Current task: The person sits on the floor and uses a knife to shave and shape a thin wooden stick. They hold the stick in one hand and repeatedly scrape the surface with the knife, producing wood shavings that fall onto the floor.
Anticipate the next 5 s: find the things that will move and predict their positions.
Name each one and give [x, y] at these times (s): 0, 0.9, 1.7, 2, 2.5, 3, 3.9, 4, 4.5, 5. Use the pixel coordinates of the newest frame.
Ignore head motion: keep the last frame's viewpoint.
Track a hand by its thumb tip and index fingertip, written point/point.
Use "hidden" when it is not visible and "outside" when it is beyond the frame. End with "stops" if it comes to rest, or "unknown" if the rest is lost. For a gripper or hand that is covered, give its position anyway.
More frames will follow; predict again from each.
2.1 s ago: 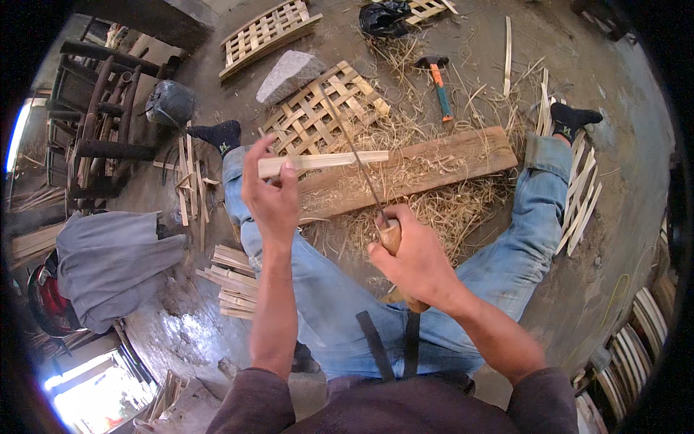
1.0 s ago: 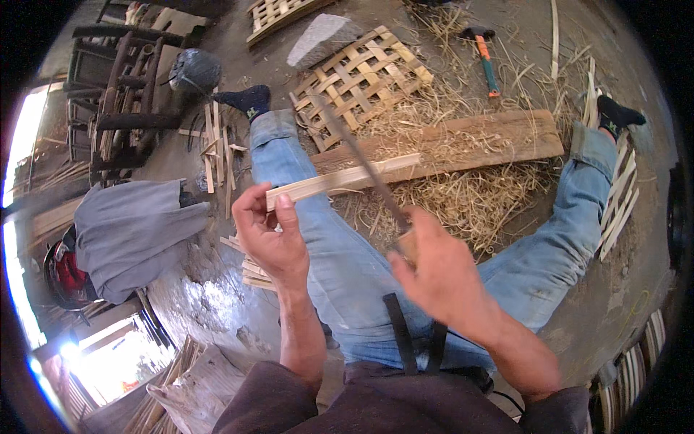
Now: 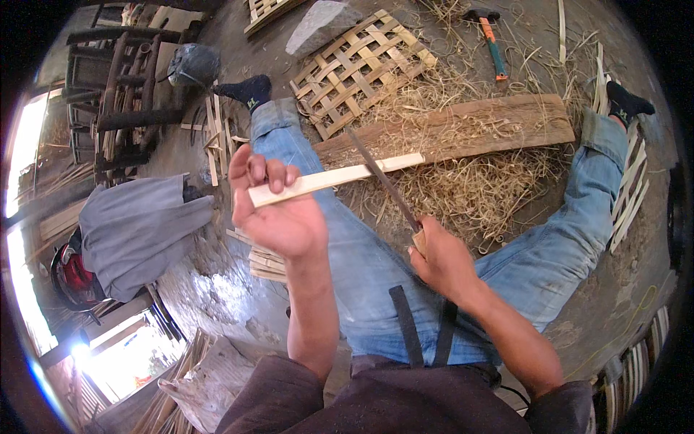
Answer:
thin pale wooden stick: [337, 177] [340, 178] [335, 178] [340, 172] [353, 160] [354, 159] [364, 155] [363, 156] [358, 161] [339, 162]
long knife with wooden handle: [400, 203] [387, 207] [378, 210] [349, 218] [345, 218] [354, 203] [359, 199] [389, 180] [400, 177] [373, 199]
left hand: [240, 189]/[242, 151] [236, 216]/[244, 172] [221, 224]/[251, 178] [220, 234]/[253, 185] [238, 246]/[265, 194] [221, 221]/[256, 177] [230, 238]/[258, 188] [233, 238]/[260, 188] [224, 240]/[253, 190] [206, 189]/[228, 171]
right hand: [414, 250]/[423, 229] [393, 259]/[409, 226] [382, 260]/[395, 235] [369, 268]/[373, 242] [383, 259]/[384, 233] [382, 249]/[389, 231] [395, 231]/[402, 215] [397, 227]/[403, 212] [406, 213]/[414, 199] [391, 236]/[401, 222]

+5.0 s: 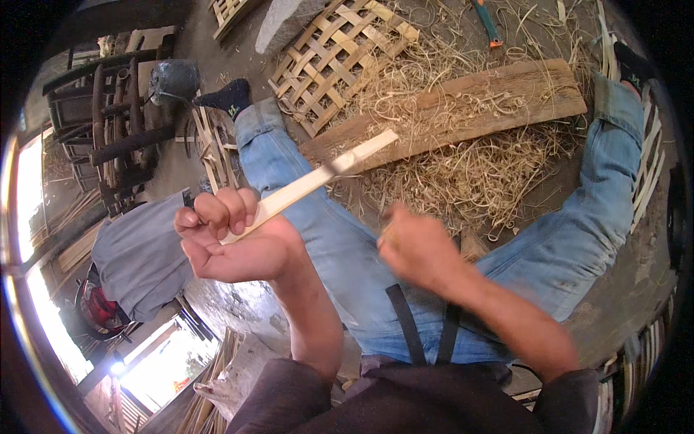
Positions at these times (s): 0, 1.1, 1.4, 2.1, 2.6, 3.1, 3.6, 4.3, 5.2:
thin pale wooden stick: [308, 183] [310, 184] [311, 182] [314, 175] [313, 185] [324, 206] [338, 221] [320, 226] [312, 207]
long knife with wooden handle: [363, 204] [375, 197] [392, 186] [346, 215] [382, 192] [380, 180] [388, 178] [389, 168] [361, 223]
left hand: [178, 242]/[194, 219] [179, 233]/[193, 218] [178, 235]/[191, 217] [182, 259]/[192, 215] [190, 241]/[191, 211] [230, 261]/[225, 244] [205, 286]/[209, 262] [228, 334]/[227, 280] [180, 328]/[213, 260]
right hand: [385, 243]/[396, 226] [394, 230]/[403, 215] [412, 218]/[420, 202] [394, 237]/[400, 222] [403, 227]/[410, 204] [351, 201]/[355, 204] [354, 198]/[364, 191] [352, 194]/[360, 188] [379, 268]/[384, 243]

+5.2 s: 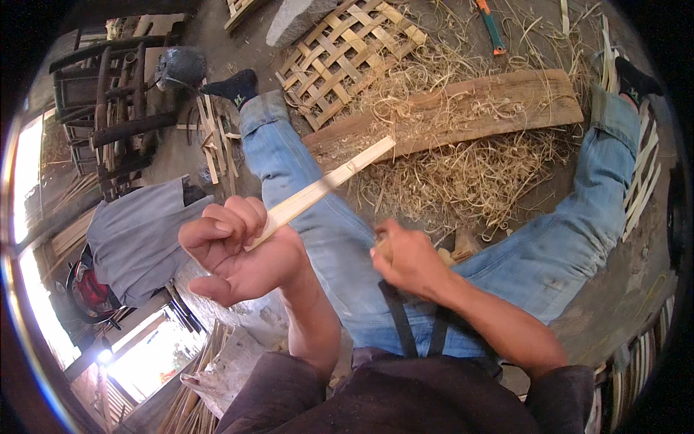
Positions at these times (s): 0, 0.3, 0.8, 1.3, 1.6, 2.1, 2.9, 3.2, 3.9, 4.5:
thin pale wooden stick: [317, 190] [319, 181] [324, 181] [321, 188] [330, 189] [332, 190] [326, 193] [327, 192] [327, 199] [324, 200]
long knife with wooden handle: [359, 215] [377, 195] [409, 180] [401, 190] [346, 249] [393, 198] [411, 185] [409, 177] [391, 202] [412, 178]
left hand: [179, 302]/[217, 237] [169, 296]/[213, 221] [177, 302]/[219, 221] [191, 308]/[221, 249] [232, 346]/[243, 273] [247, 355]/[257, 284] [182, 280]/[223, 243] [187, 272]/[219, 232] [226, 279]/[263, 245] [233, 285]/[263, 254]
right hand: [375, 259]/[380, 235] [392, 236]/[398, 216] [407, 219]/[415, 202] [408, 231]/[416, 217] [384, 277]/[384, 249] [416, 228]/[422, 211] [417, 221]/[426, 209] [420, 215]/[429, 202] [412, 235]/[419, 216] [421, 212]/[428, 199]

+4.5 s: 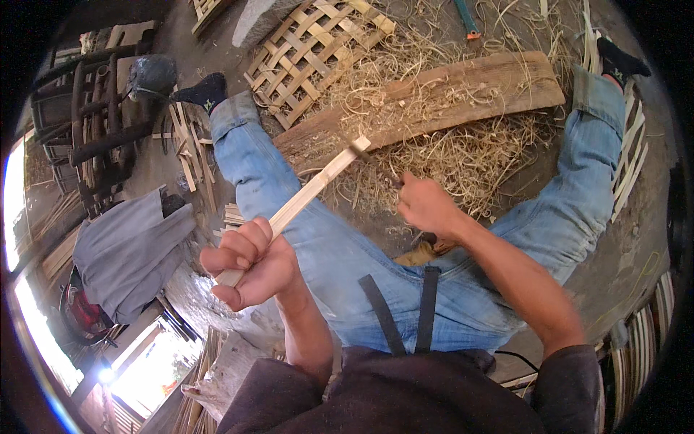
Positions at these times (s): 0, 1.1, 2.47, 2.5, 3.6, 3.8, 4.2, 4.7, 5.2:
thin pale wooden stick: [293, 207] [261, 199] [285, 193] [282, 194] [264, 185] [259, 189] [240, 195] [243, 193] [239, 182]
long knife with wooden handle: [387, 174] [344, 191] [362, 169] [361, 170] [343, 173] [349, 176] [281, 242] [342, 182] [280, 220]
left hand: [209, 302]/[236, 266] [171, 250]/[190, 234] [193, 280]/[205, 236] [194, 284]/[204, 240] [180, 245]/[180, 229] [180, 236]/[183, 220] [175, 247]/[174, 239] [174, 250]/[176, 238] [167, 225]/[173, 219]
right hand: [399, 207]/[405, 193] [359, 217]/[363, 207] [379, 197]/[383, 181] [378, 198]/[383, 183] [361, 198]/[365, 182] [363, 202]/[368, 189] [312, 271]/[318, 245] [363, 209]/[372, 198] [306, 245]/[317, 226]

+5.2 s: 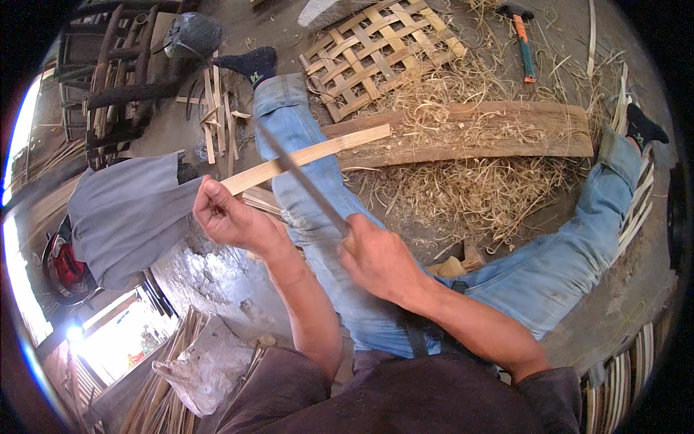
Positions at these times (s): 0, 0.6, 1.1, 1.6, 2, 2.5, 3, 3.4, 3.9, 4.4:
thin pale wooden stick: [299, 157] [300, 160] [300, 157] [298, 154] [300, 162] [308, 168] [319, 166] [313, 162] [312, 165] [310, 168]
long knife with wooden handle: [326, 207] [389, 177] [404, 165] [296, 223] [354, 191] [364, 196] [373, 193] [374, 187] [392, 171] [400, 166]
left hand: [205, 185]/[209, 181] [215, 189]/[217, 190] [224, 194]/[231, 185] [218, 179]/[229, 190] [219, 187]/[230, 200] [205, 214]/[241, 203] [210, 208]/[246, 205] [201, 207]/[235, 206] [204, 216]/[236, 213] [207, 222]/[242, 212]
right hand: [350, 238]/[363, 222] [398, 207]/[409, 196] [410, 203]/[420, 192] [322, 265]/[335, 244] [362, 222]/[372, 203] [379, 223]/[390, 211] [377, 219]/[385, 201] [380, 214]/[384, 196] [395, 208]/[402, 194] [406, 202]/[414, 191]

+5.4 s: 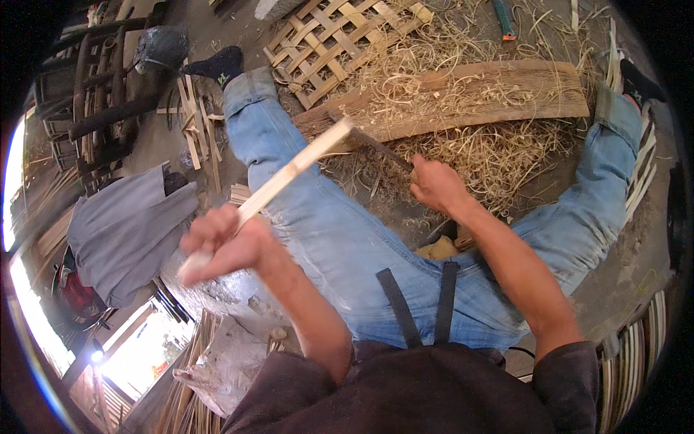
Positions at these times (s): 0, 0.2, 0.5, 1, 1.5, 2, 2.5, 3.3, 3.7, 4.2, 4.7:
thin pale wooden stick: [270, 190] [268, 188] [289, 175] [280, 183] [343, 229] [392, 265] [380, 269] [384, 270] [375, 274] [399, 298] [390, 307]
long knife with wooden handle: [396, 158] [420, 153] [387, 166] [400, 158] [468, 121] [457, 145] [447, 216] [418, 255] [406, 245] [486, 164] [427, 245]
left hand: [179, 284]/[209, 241] [172, 287]/[203, 245] [199, 257]/[234, 215] [183, 278]/[217, 240] [253, 329]/[257, 293] [386, 270]/[413, 267] [376, 289]/[393, 283] [376, 287]/[399, 276] [367, 296]/[395, 279] [392, 302]/[412, 288] [415, 274]/[427, 270]
right hand: [416, 184]/[422, 166] [418, 173]/[425, 159] [413, 191]/[421, 176] [418, 181]/[426, 164] [426, 142]/[430, 144] [422, 199]/[444, 172] [487, 232]/[492, 219] [465, 291]/[473, 274] [456, 289]/[461, 270] [463, 224]/[477, 202] [466, 264]/[476, 247]

